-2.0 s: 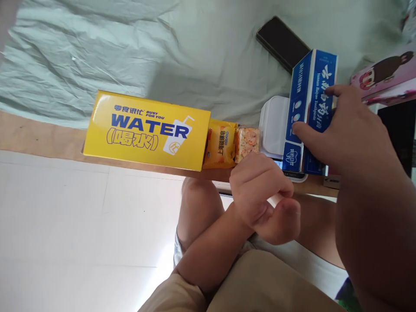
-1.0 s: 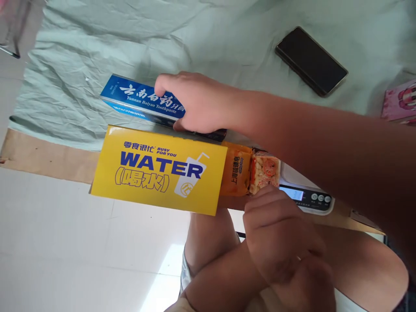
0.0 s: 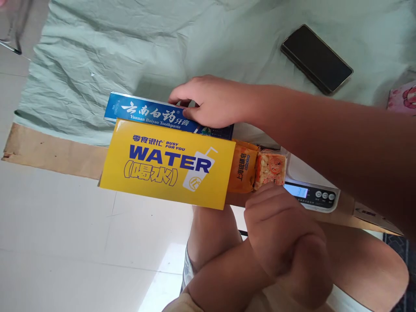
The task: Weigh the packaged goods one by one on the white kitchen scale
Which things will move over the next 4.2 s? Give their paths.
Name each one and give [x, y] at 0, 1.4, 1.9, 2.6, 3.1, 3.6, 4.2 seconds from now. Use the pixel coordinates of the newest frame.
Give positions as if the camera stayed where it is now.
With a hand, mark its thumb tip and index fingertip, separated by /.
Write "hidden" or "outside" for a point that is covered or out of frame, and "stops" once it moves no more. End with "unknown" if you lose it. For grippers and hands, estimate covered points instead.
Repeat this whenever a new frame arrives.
blue Yunnan Baiyao toothpaste box: [169, 116] [180, 110] stops
silver R&O charcoal toothpaste box: [370, 212] outside outside [373, 149] [377, 154] stops
left hand: [312, 229]/[310, 248] outside unknown
right hand: [183, 113]/[174, 115] outside outside [360, 234]/[390, 208] [371, 246]/[381, 233] [363, 237]/[371, 225] [365, 237]/[370, 227]

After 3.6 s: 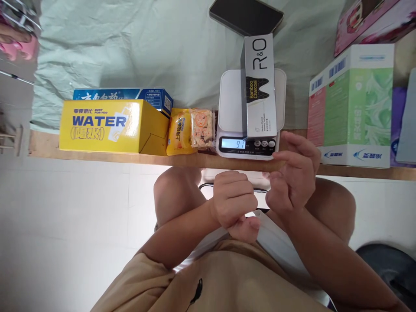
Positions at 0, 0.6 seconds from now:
left hand: [263, 225]/[244, 213] [286, 251]/[254, 223]

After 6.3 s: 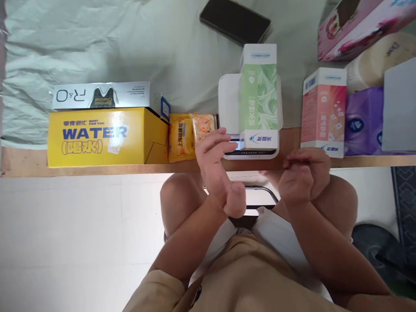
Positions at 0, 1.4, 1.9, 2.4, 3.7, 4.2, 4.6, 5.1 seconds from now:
green and white toothpaste box: [259, 97] [110, 13] [91, 88] [100, 89] [75, 80] stops
pink and white toothpaste box: [327, 113] [327, 113] [327, 113] [327, 113] [329, 109] [328, 123] [332, 122] [282, 86]
left hand: [237, 193]/[240, 146] [254, 219]/[246, 193] [289, 198]/[254, 198] unknown
right hand: [295, 165]/[289, 162] [129, 51]/outside [85, 111]/[55, 69] [88, 84]/[103, 94] unknown

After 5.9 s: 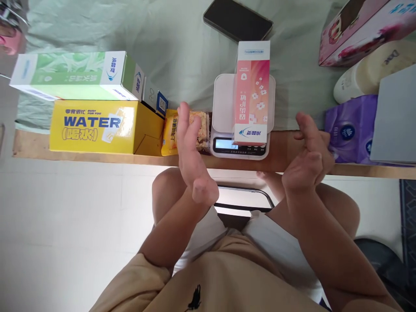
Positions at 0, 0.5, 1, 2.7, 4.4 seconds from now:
pink and white toothpaste box: [252, 92] [252, 92] [252, 92] hidden [44, 48]
left hand: [197, 195]/[195, 119] [195, 185]/[202, 124] [228, 191]/[235, 127] [187, 182]/[221, 187] [252, 212]/[247, 209]
right hand: [314, 155]/[301, 117] [308, 151]/[297, 116] [295, 149]/[294, 116] unknown

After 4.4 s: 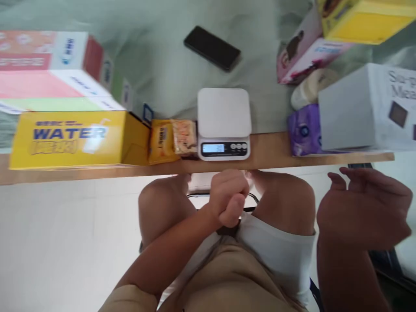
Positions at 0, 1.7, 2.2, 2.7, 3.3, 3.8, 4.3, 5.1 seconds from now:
white Su-per Meal box: [384, 108] [246, 85] [239, 86] [239, 86] [239, 86] [239, 86] [236, 87] [229, 63]
left hand: [245, 198]/[240, 202] [207, 135]/[234, 96] [144, 126]/[165, 127] [166, 130]/[171, 143] [191, 129]/[196, 118] [207, 140]/[203, 113] [202, 141]/[194, 107] [210, 177]/[211, 110]
right hand: [382, 199]/[364, 181] [275, 143]/[289, 98] [295, 137]/[302, 108] [283, 139]/[290, 112] [284, 134]/[286, 110] [289, 128]/[285, 102] [292, 124]/[286, 100] [294, 89]/[265, 90]

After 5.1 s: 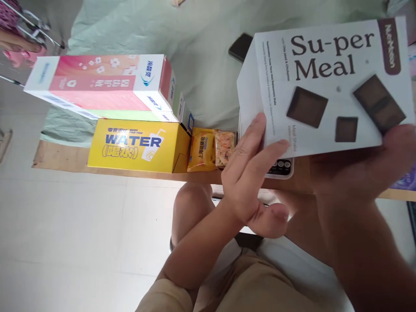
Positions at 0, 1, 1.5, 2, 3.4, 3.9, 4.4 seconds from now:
white Su-per Meal box: [328, 88] [180, 65] [174, 71] stops
purple tissue pack: [407, 179] [407, 179] [407, 179] [407, 179] outside outside [307, 104]
right hand: [399, 118]/[348, 112] [223, 38]/[202, 49] [208, 45]/[186, 51] [341, 61]/[312, 52] [383, 190]/outside [399, 178]/outside [340, 150]/[346, 115]

